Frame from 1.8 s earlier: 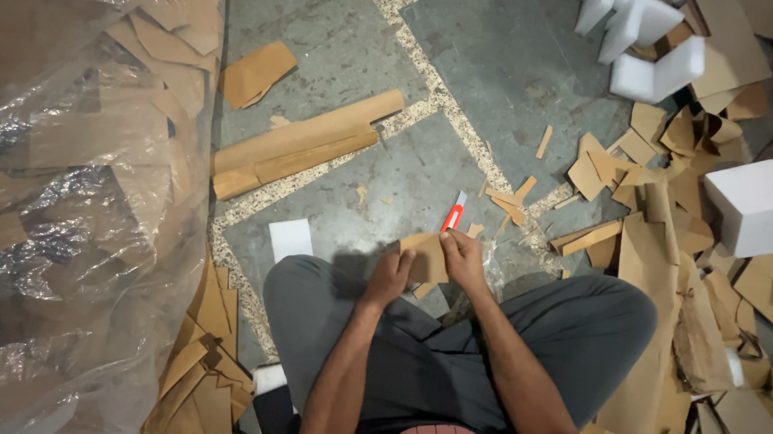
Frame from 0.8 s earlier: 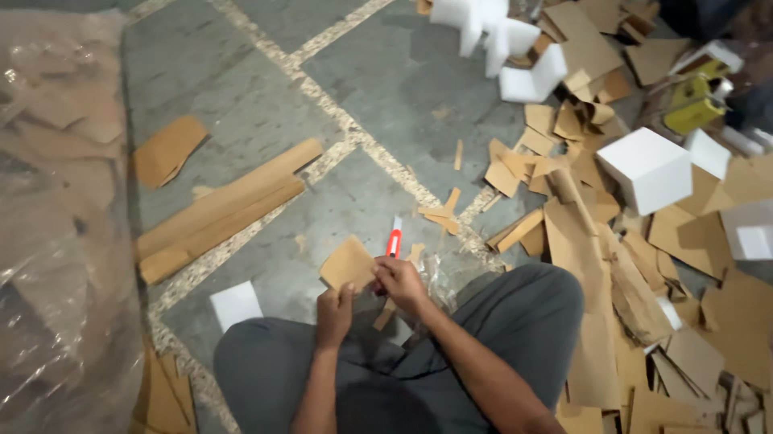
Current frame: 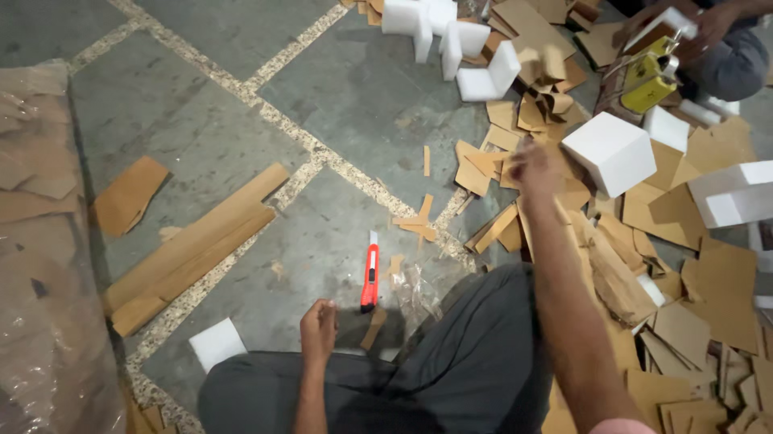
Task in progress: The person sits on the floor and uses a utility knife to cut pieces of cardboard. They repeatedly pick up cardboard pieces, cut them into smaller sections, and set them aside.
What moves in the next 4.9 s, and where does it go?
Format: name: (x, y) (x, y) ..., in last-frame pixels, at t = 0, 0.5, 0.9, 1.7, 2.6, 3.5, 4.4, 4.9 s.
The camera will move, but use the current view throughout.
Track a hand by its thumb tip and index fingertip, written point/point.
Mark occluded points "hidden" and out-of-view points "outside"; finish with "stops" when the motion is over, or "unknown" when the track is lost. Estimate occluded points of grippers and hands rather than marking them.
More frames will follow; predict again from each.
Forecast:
stack of long cardboard strips: (196, 251) (196, 251) (196, 251) (185, 251) (183, 254) (151, 244) (191, 282) (178, 273)
left hand: (331, 303)/(337, 315) (317, 293)/(313, 290) (205, 256)/(186, 234) (200, 252)/(204, 255) (207, 246)/(211, 238) (162, 228)/(161, 218) (220, 267)/(221, 267) (246, 259)/(239, 248)
right hand: (536, 145)/(522, 150) (400, 257)/(393, 239) (354, 304)/(339, 285) (352, 308)/(339, 290) (356, 301)/(339, 285) (353, 304)/(342, 285) (280, 238)/(276, 232) (259, 217)/(260, 219)

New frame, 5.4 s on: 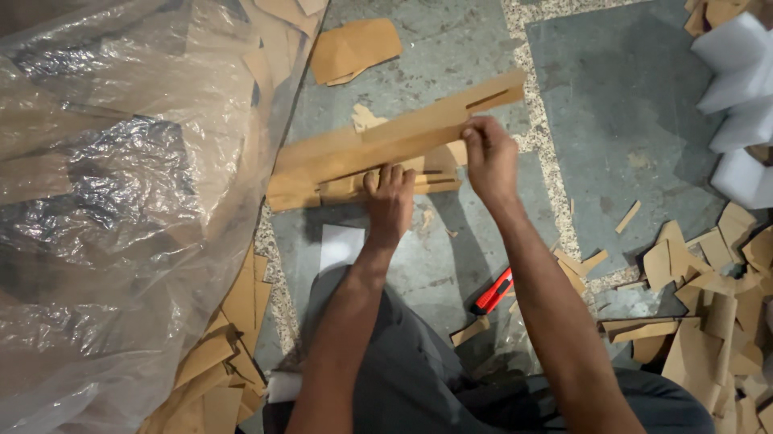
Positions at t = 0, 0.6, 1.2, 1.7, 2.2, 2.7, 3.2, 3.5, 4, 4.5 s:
stack of long cardboard strips: (371, 178) (375, 157) (389, 160) stops
long curled cardboard strip: (399, 133) (497, 163) (497, 253) (517, 301) (508, 268) (546, 286) (546, 286) (546, 286) (518, 217) (518, 152)
short notched cardboard piece: hidden (387, 143) (418, 213) (426, 229) (385, 186) (389, 216) (476, 271) (466, 262) (459, 269) (431, 257)
left hand: (409, 180)/(409, 176) (403, 168)/(396, 150) (370, 197)/(371, 181) (411, 229)/(407, 208) (381, 200)/(369, 185) (392, 229)/(394, 216) (465, 288)/(462, 265) (445, 270)/(446, 233) (435, 271)/(444, 264) (458, 248)/(454, 249)
right hand: (471, 128)/(471, 126) (593, 200)/(592, 199) (548, 260)/(542, 251) (466, 277)/(465, 264) (456, 261)/(460, 251) (461, 256)/(474, 229) (473, 283)/(472, 259) (482, 277)/(481, 273) (462, 245)/(469, 219) (454, 272)/(449, 268)

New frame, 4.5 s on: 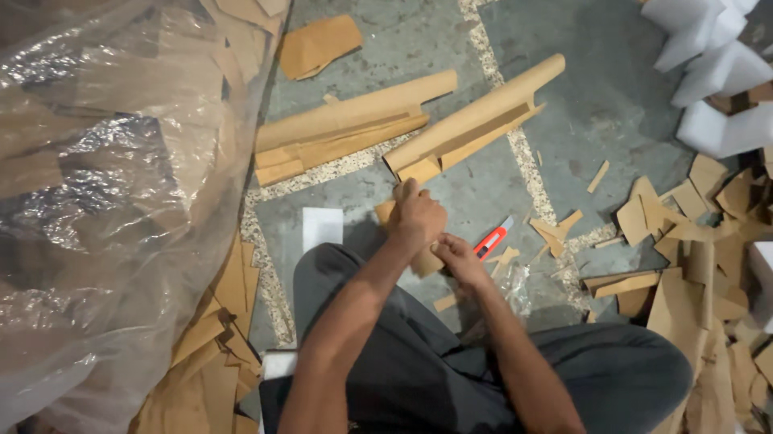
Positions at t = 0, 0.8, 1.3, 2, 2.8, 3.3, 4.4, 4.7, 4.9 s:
red utility knife: (487, 245) (481, 241) (474, 234) (435, 227) (434, 239) (435, 257) (482, 246) stops
short notched cardboard piece: (411, 234) (404, 234) (404, 236) (403, 239) (405, 242) (404, 236) (443, 280) (447, 281) (449, 242)
left hand: (432, 220)/(430, 222) (413, 246)/(417, 210) (416, 259)/(416, 205) (416, 242)/(418, 205) (416, 244)/(419, 200) (414, 256)/(416, 203) (435, 254)/(442, 221) (442, 255)/(446, 220) (416, 228)/(407, 201)
right hand: (435, 246)/(431, 244) (464, 243)/(475, 237) (468, 253)/(487, 232) (432, 248)/(438, 215) (439, 261)/(437, 225) (431, 282)/(440, 243) (456, 236)/(449, 251) (478, 236)/(476, 237) (527, 235)/(544, 216)

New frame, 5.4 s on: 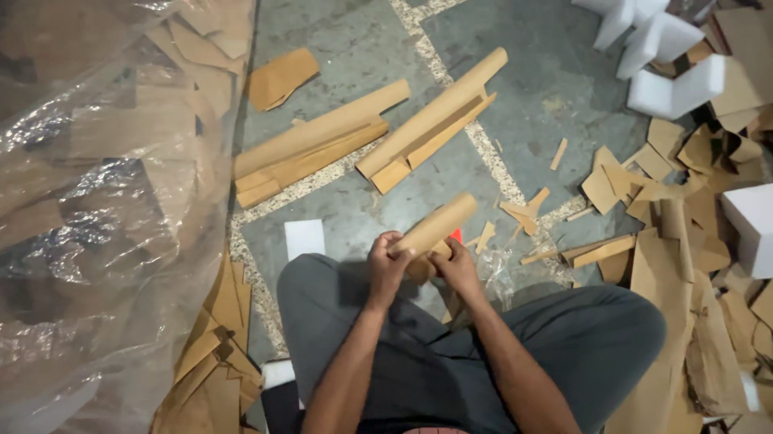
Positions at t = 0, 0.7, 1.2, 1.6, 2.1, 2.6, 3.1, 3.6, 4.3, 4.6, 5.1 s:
short notched cardboard piece: (432, 234) (445, 261) (437, 234) (434, 247) (418, 250) (413, 253) (413, 254) (417, 258) (404, 258) (410, 251) (411, 249)
left hand: (410, 251)/(400, 236) (440, 277)/(433, 250) (407, 249)/(415, 251) (394, 248)/(398, 237) (384, 245)/(375, 215) (379, 236)/(389, 226) (370, 235)/(387, 227) (383, 244)/(403, 237) (371, 242)/(402, 232) (387, 245)/(414, 237) (407, 263)/(415, 241)
right hand: (430, 254)/(435, 241) (459, 236)/(450, 233) (460, 242)/(498, 231) (452, 249)/(449, 247) (445, 253)/(440, 252) (443, 255)/(440, 255) (433, 261)/(432, 252) (435, 258)/(434, 257) (425, 286)/(418, 247) (433, 279)/(423, 239) (419, 280)/(419, 240)

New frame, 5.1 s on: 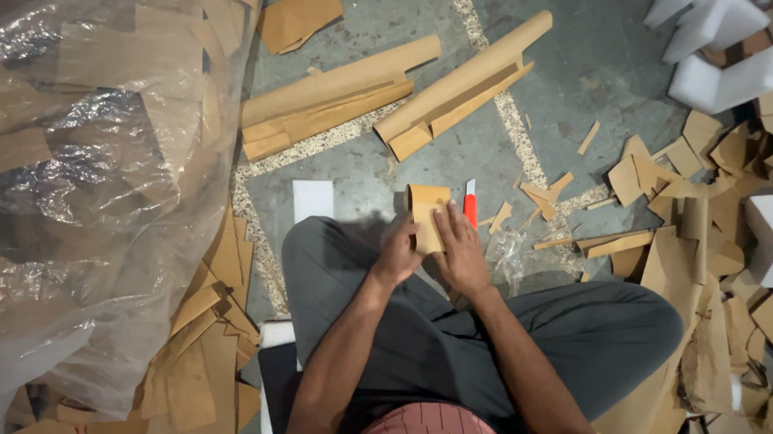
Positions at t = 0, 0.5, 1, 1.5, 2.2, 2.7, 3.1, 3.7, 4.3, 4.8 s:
short notched cardboard piece: (429, 218) (432, 220) (442, 219) (451, 222) (454, 225) (454, 223) (450, 220) (442, 217) (431, 209) (427, 238)
left hand: (424, 232)/(433, 210) (418, 224)/(435, 216) (423, 227)/(437, 223) (435, 232)/(443, 229) (438, 233)/(442, 236) (439, 235)/(442, 228) (437, 233)/(439, 235) (430, 227)/(435, 230) (418, 224)/(423, 222) (418, 216)/(412, 199)
right hand: (433, 251)/(439, 210) (419, 259)/(438, 211) (472, 224)/(470, 209) (474, 220)/(466, 221) (479, 217)/(472, 224) (477, 217)/(472, 230) (478, 217)/(469, 227) (466, 224)/(466, 236) (456, 231)/(463, 227) (441, 241)/(435, 236)

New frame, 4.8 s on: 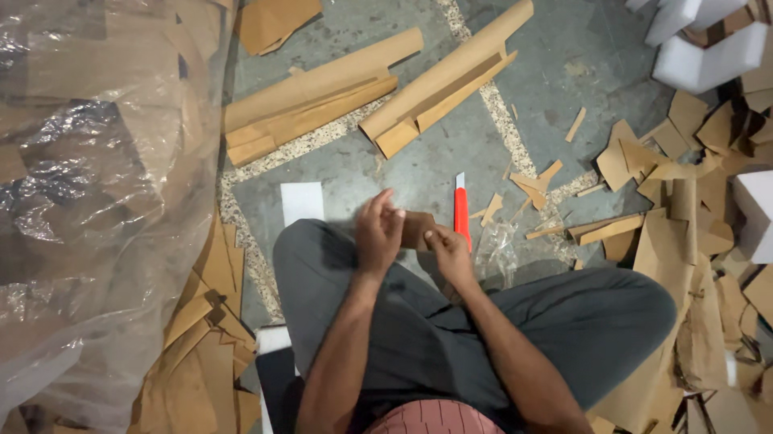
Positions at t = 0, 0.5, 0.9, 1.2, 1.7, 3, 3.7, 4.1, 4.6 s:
red utility knife: (461, 213) (461, 213) (459, 208) (441, 204) (408, 203) (447, 224) (455, 211) stops
short notched cardboard piece: (413, 230) (401, 217) (394, 211) (390, 211) (388, 214) (394, 212) (402, 219) (413, 223) (411, 196)
left hand: (403, 210)/(396, 192) (405, 205)/(403, 198) (398, 198)/(398, 193) (405, 215)/(400, 202) (402, 210)/(401, 200) (395, 195)/(394, 190) (403, 198)/(401, 196) (413, 212)/(417, 200) (392, 187)/(388, 182)
right hand: (427, 232)/(421, 227) (421, 231)/(421, 229) (453, 229)/(467, 205) (443, 228)/(450, 206) (418, 236)/(420, 205) (446, 246)/(460, 221) (419, 236)/(424, 219) (429, 214)/(429, 207) (464, 207)/(467, 197)

